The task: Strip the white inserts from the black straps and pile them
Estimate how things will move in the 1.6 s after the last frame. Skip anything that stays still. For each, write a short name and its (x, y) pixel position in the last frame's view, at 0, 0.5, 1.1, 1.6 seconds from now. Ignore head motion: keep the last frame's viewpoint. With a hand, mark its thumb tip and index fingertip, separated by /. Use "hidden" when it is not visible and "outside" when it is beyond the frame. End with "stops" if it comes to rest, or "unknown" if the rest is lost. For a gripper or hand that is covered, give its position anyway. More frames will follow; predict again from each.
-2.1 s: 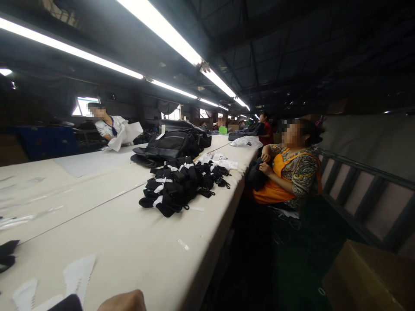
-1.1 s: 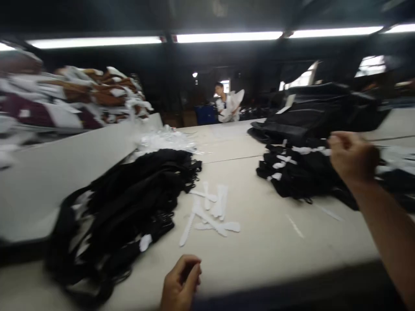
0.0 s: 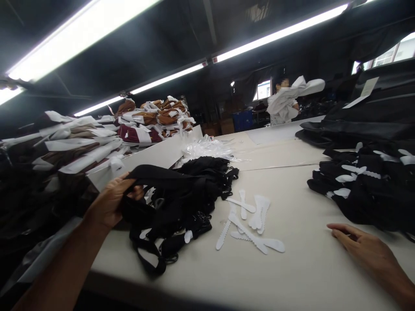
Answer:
black webbing strap: (148, 177) (150, 164) (142, 184) (132, 191)
left hand: (144, 176)/(138, 181) (152, 164)/(150, 152) (102, 183)/(100, 179) (91, 184)/(97, 177)
right hand: (334, 232)/(331, 228) (229, 224)/(231, 203) (209, 202)/(210, 193) (202, 194)/(205, 198)

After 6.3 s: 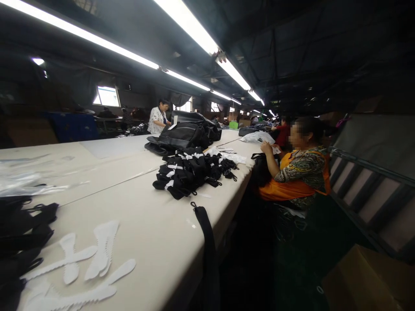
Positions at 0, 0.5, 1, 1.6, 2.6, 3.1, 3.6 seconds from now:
black webbing strap: hidden outside outside outside (60, 304) outside (134, 310)

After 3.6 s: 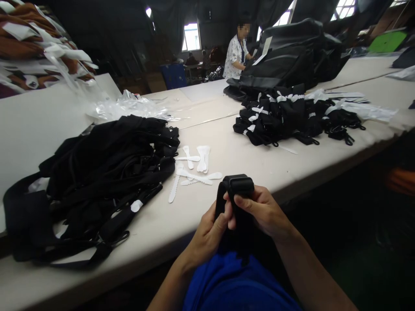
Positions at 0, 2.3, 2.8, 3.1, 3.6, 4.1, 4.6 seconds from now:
black webbing strap: (236, 197) hidden (272, 178) (264, 169) (195, 158) (148, 154) (154, 151)

